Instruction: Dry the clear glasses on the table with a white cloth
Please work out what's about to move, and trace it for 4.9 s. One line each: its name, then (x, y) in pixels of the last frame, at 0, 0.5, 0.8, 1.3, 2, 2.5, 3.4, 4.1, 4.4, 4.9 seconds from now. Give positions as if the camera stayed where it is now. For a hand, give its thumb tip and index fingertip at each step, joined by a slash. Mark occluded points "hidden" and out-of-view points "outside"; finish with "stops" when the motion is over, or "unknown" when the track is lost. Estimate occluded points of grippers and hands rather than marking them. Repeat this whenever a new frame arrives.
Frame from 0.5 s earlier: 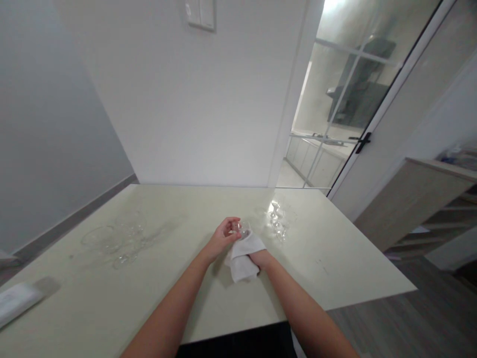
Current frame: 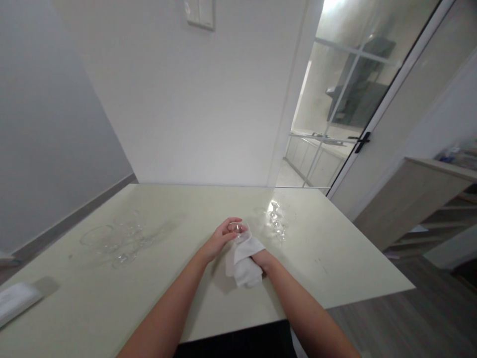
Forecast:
white cloth: (246, 251) (247, 245) (236, 248) (239, 251) (238, 262) (240, 265) (239, 262) (240, 261) (239, 260) (242, 251)
clear stemmed glass: (240, 237) (232, 225) (230, 223) (232, 221) (257, 208) (271, 204) (269, 211) (269, 211) (269, 211) hidden
clear stemmed glass: (130, 231) (130, 231) (130, 231) (130, 231) (130, 231) (130, 231) (130, 231) (132, 230) (163, 219) (235, 233)
left hand: (239, 235)/(241, 222) (224, 219)/(226, 212) (226, 220)/(221, 207) (235, 226)/(226, 208) (261, 208)/(253, 199) (272, 205)/(262, 196) (162, 228)/(178, 220) (124, 236)/(150, 224) (154, 218)/(167, 216) (234, 225)/(239, 226)

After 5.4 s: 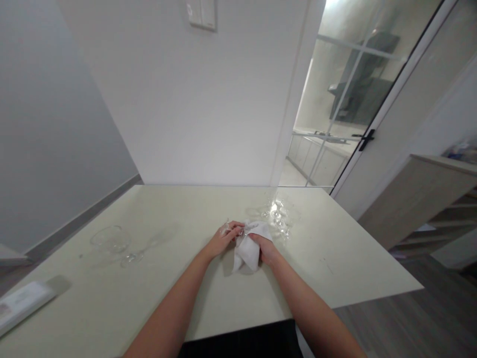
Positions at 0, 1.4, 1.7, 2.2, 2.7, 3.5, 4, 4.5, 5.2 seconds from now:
clear stemmed glass: (240, 233) (244, 236) (244, 238) (243, 237) (246, 242) stops
left hand: (239, 228)/(243, 228) (230, 222)/(232, 232) (231, 228)/(231, 237) (224, 218)/(228, 230) (227, 222)/(230, 234) (228, 220)/(230, 232) (230, 222)/(231, 234) (231, 223)/(232, 235) (228, 229)/(229, 238)
right hand: (249, 236)/(249, 231) (245, 237)/(250, 232) (255, 228)/(254, 228) (247, 235)/(247, 232) (245, 239)/(245, 236) unknown

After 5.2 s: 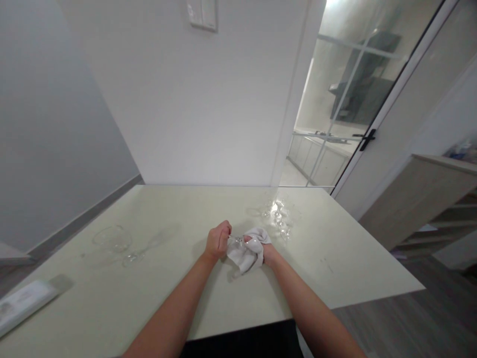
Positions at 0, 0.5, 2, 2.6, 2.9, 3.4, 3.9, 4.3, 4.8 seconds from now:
white cloth: (247, 251) (245, 256) (254, 242) (248, 253) (245, 254) (244, 250) stops
clear stemmed glass: (247, 244) (245, 242) (247, 236) (243, 233) (243, 230) (239, 226) (244, 227) (243, 228) (236, 223)
left hand: (228, 229)/(229, 238) (224, 221)/(228, 232) (241, 226)/(239, 230) (247, 233)/(245, 222) (246, 231)/(243, 220) (242, 226)/(239, 216) (243, 228)/(242, 220) (243, 228)/(242, 221) (233, 220)/(232, 213)
right hand: (244, 242)/(245, 242) (245, 244)/(242, 243) (252, 235)/(248, 232) (242, 243)/(241, 240) (243, 241)/(241, 238) (244, 239)/(242, 236) (244, 241)/(243, 240) (243, 242)/(242, 240) (248, 233)/(244, 231)

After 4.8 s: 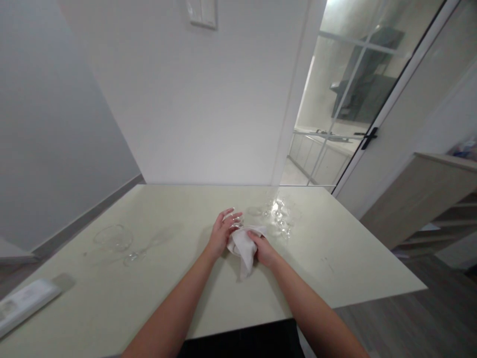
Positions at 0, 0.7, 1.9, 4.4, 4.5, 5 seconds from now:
white cloth: (244, 250) (246, 254) (244, 265) (246, 244) (248, 246) (247, 251)
clear stemmed glass: (236, 223) (236, 222) (271, 212) (271, 221) (271, 221) hidden
clear wide-bowled stemmed glass: (116, 242) (116, 242) (116, 242) (243, 241) (244, 244) (235, 250)
left hand: (233, 220)/(232, 212) (245, 228)/(235, 210) (274, 218)/(262, 208) (233, 250)/(235, 233) (237, 253)/(241, 234) (214, 233)/(220, 244)
right hand: (248, 232)/(244, 230) (243, 240)/(241, 236) (238, 249)/(229, 239) (247, 240)/(246, 236) (245, 241)/(246, 236) (234, 266)/(236, 243)

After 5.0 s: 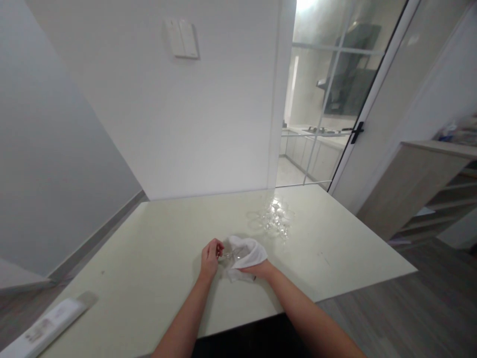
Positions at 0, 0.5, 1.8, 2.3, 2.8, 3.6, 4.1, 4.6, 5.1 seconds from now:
left hand: (217, 241)/(224, 250) (226, 248)/(229, 250) (219, 239)/(223, 247) (226, 242)/(227, 249) (226, 243)/(228, 249) (227, 243)/(228, 249) (227, 243)/(228, 249) (228, 245)/(227, 246) (222, 241)/(225, 250)

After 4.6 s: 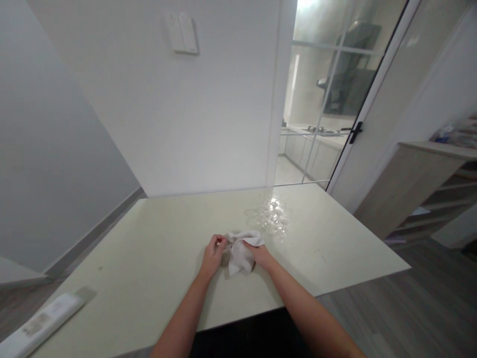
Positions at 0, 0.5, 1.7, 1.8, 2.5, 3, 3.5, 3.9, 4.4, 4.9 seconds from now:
white cloth: (242, 252) (242, 250) (243, 266) (241, 266) (243, 249) (241, 254) (241, 254) (243, 254) (247, 251) (249, 250)
clear wide-bowled stemmed glass: (238, 248) (236, 248) (241, 253) (240, 252) (236, 245) (237, 243) (238, 244) (240, 238) (243, 244) (236, 248)
left hand: (226, 241)/(225, 242) (220, 238)/(223, 246) (224, 240)/(225, 250) (223, 240)/(225, 249) (229, 245)/(227, 240) (222, 241)/(224, 240) (216, 238)/(220, 245) (224, 241)/(225, 248) (229, 245)/(228, 246) (235, 255)/(231, 247)
right hand: (244, 242)/(243, 237) (244, 245)/(241, 241) (241, 250)/(237, 248) (242, 247)/(239, 247) (246, 240)/(244, 238) (241, 247)/(241, 241) (238, 253)/(239, 242) (243, 244)/(243, 239) (237, 253)/(237, 249) (234, 257)/(232, 253)

